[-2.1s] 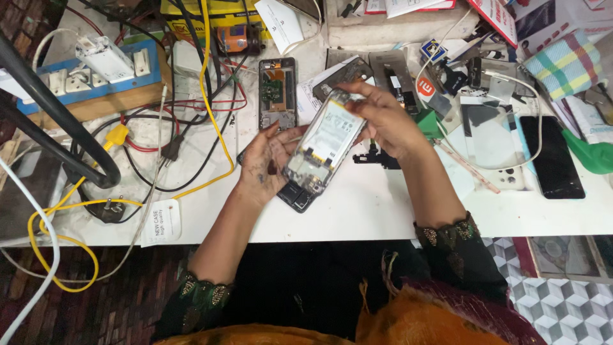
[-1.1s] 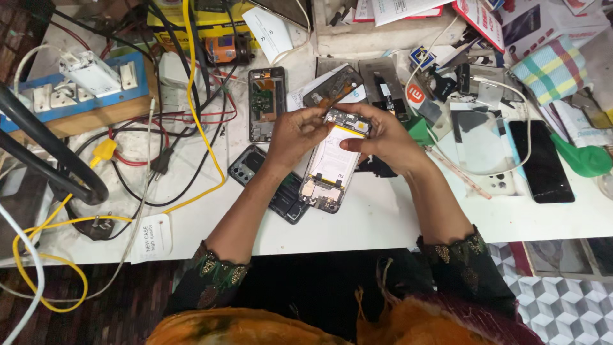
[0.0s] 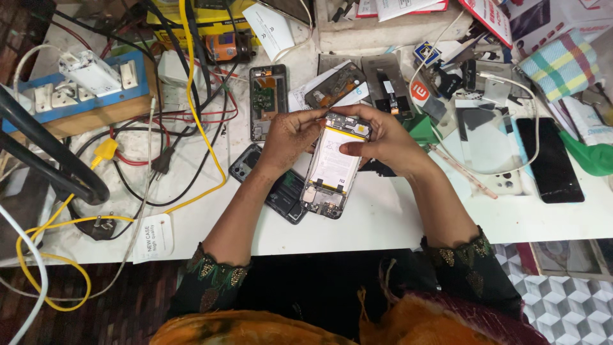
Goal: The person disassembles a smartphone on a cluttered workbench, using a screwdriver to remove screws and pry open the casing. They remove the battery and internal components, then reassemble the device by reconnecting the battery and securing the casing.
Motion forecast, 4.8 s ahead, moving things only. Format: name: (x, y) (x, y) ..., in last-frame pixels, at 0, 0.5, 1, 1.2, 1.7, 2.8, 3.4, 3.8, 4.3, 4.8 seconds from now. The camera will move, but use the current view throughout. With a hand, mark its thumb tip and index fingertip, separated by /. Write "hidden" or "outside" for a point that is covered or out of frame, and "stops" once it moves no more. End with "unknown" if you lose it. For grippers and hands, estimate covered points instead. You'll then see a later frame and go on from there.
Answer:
left hand: (321, 125)/(328, 112) (319, 122)/(328, 113) (320, 120)/(325, 116) (318, 119)/(324, 114) (323, 122)/(323, 121) stops
right hand: (340, 152)/(331, 114) (339, 152)/(331, 115) (340, 154)/(332, 112) (339, 152)/(335, 111) (335, 124)/(333, 119) stops

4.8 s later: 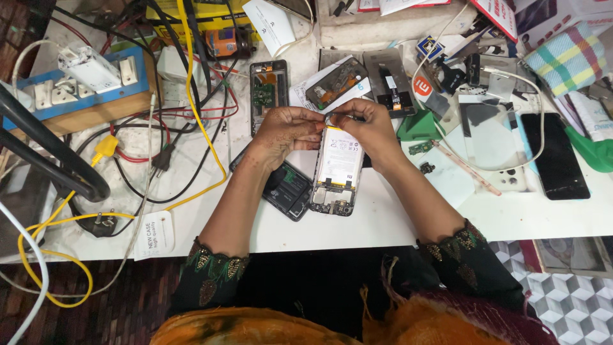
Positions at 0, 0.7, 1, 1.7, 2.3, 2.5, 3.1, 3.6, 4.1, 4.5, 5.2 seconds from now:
opened smartphone with white battery: (340, 164) (343, 162) (345, 161) (351, 155) (355, 150) (354, 150) (356, 150) (339, 112) stops
left hand: (317, 128)/(323, 120) (319, 131)/(323, 124) (321, 132)/(324, 126) (326, 138)/(330, 132) (329, 140)/(332, 134) (329, 141)/(335, 133) (340, 140)/(338, 137) (315, 109)/(314, 106) (317, 115)/(318, 108) (316, 119)/(318, 109) (316, 124)/(317, 109)
right hand: (337, 123)/(334, 118) (340, 122)/(336, 115) (340, 121)/(339, 115) (346, 112)/(346, 107) (353, 105)/(353, 102) (355, 104)/(354, 101) (355, 105)/(353, 100) (335, 110)/(339, 86) (339, 111)/(344, 86) stops

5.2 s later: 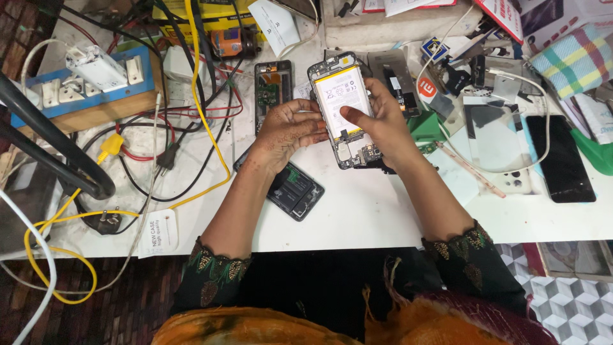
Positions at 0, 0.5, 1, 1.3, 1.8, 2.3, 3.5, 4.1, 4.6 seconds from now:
left hand: (320, 125)/(320, 110) (321, 127)/(322, 111) (324, 129)/(321, 108) (325, 135)/(320, 107) (328, 139)/(323, 105) (324, 131)/(324, 109) (335, 134)/(331, 131) (328, 132)/(333, 129) (325, 132)/(331, 130)

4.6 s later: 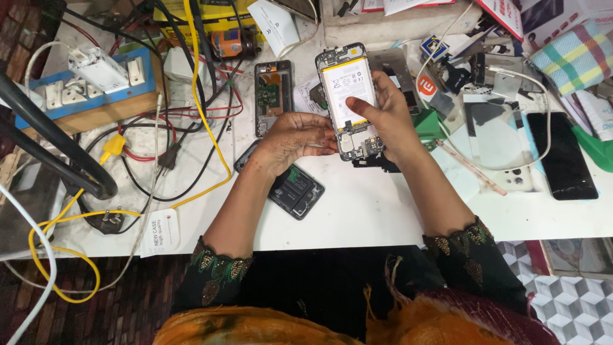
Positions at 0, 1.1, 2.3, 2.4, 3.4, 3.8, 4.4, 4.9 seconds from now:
opened smartphone with white battery: (351, 102) (349, 102) (345, 102) (345, 102) (337, 121) (313, 92) (330, 132) (328, 128)
left hand: (326, 132)/(332, 129) (327, 132)/(332, 129) (328, 134)/(331, 132) (328, 133)/(331, 131) (305, 92)/(314, 109) (274, 85)/(284, 89) (305, 104)/(313, 114) (324, 125)/(324, 117)
right hand: (347, 103)/(355, 78) (346, 103)/(355, 79) (341, 106)/(354, 79) (342, 106)/(354, 78) (333, 118)/(333, 97) (359, 94)/(345, 94) (371, 98)/(355, 83) (365, 110)/(350, 96)

